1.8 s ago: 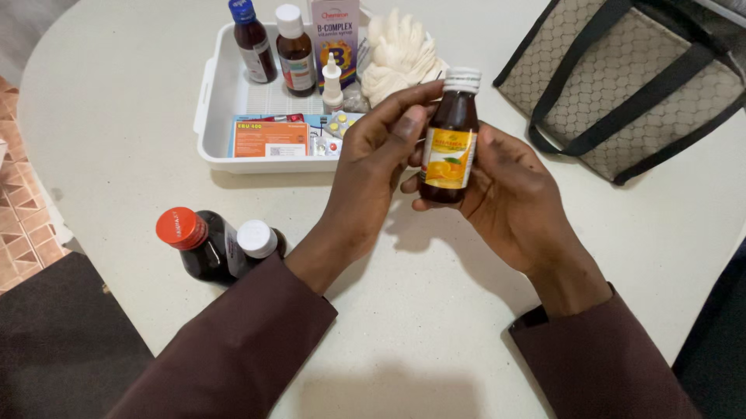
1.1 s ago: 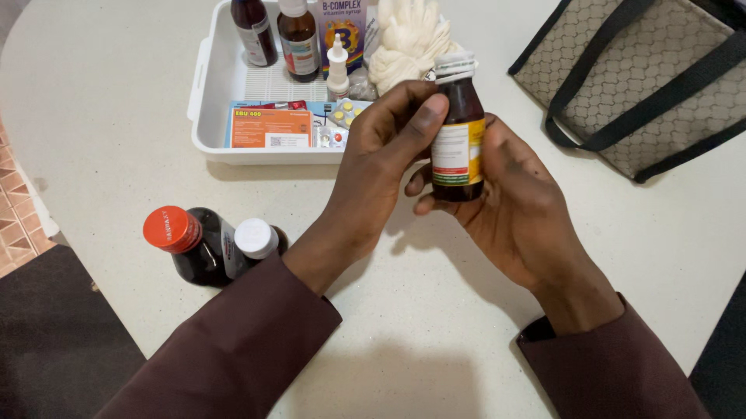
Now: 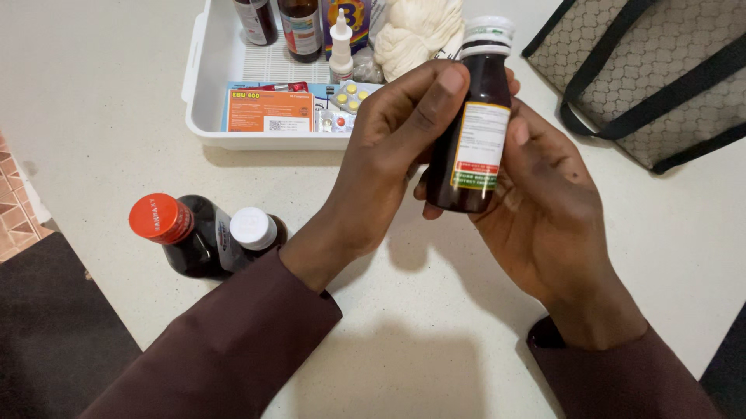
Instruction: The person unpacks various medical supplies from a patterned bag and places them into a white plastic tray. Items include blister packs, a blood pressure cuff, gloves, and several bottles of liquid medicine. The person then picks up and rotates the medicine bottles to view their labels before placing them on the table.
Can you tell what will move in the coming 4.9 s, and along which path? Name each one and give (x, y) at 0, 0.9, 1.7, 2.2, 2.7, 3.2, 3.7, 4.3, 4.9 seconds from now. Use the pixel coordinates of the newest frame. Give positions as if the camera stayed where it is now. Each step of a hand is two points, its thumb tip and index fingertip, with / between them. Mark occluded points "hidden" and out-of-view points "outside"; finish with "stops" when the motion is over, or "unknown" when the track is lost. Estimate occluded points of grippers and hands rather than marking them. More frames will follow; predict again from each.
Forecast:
brown syrup bottle with yellow-orange label: (473, 121) (477, 128) (473, 131) (474, 132) (481, 125) (454, 115) (464, 114) (466, 118) (460, 118)
left hand: (447, 75)/(503, 93) (450, 103)/(492, 102) (450, 92)/(499, 97) (448, 97)/(505, 93) (443, 89)/(490, 104) (413, 71)/(488, 80) (420, 68)/(493, 88) (416, 82)/(491, 78) (431, 93)/(499, 89)
right hand: (523, 125)/(458, 119) (529, 130)/(459, 111) (523, 140)/(465, 105) (528, 136)/(465, 105) (522, 138)/(467, 124) (502, 134)/(461, 104) (508, 135)/(469, 111) (505, 142)/(455, 106) (506, 141)/(469, 113)

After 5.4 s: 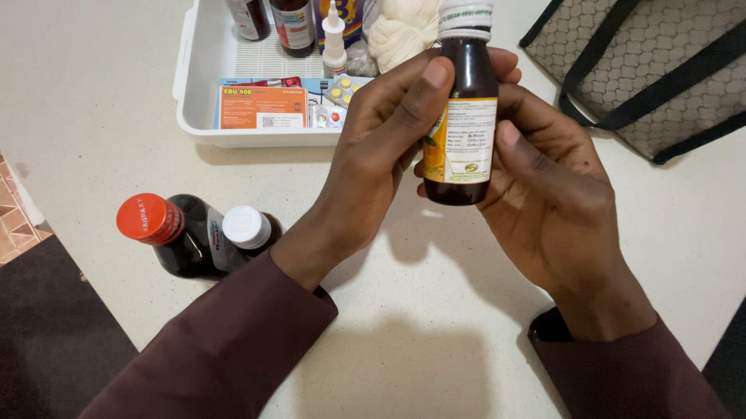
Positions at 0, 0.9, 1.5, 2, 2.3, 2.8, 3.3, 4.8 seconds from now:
brown syrup bottle with yellow-orange label: (460, 108) (459, 109) (460, 108) (460, 110) (460, 110) (460, 114) (470, 126) (462, 112)
left hand: (424, 82)/(494, 84) (424, 83)/(498, 82) (424, 83)/(498, 82) (422, 85)/(496, 83) (422, 87)/(495, 84) (437, 91)/(497, 84) (472, 136)/(510, 101) (449, 79)/(478, 92)
right hand: (513, 132)/(467, 110) (511, 130)/(465, 113) (510, 130)/(467, 113) (510, 131)/(464, 114) (509, 134)/(465, 114) (510, 135)/(464, 110) (510, 144)/(471, 101) (510, 130)/(487, 53)

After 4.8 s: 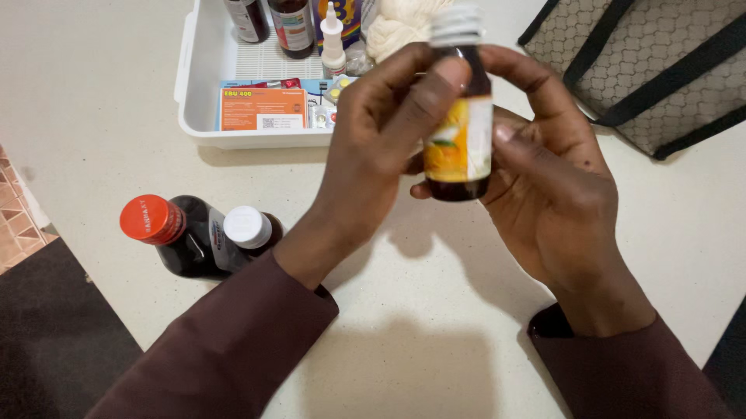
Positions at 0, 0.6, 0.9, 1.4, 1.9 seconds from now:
brown syrup bottle with yellow-orange label: (457, 111) (457, 107) (469, 100) (465, 104) (473, 122)
left hand: (442, 79)/(473, 91) (411, 40)/(457, 106) (405, 58)/(434, 153) (403, 61)/(441, 141) (480, 127)/(477, 92)
right hand: (504, 128)/(481, 52) (434, 171)/(467, 56) (455, 152)/(474, 52) (446, 152)/(469, 54) (473, 146)/(509, 86)

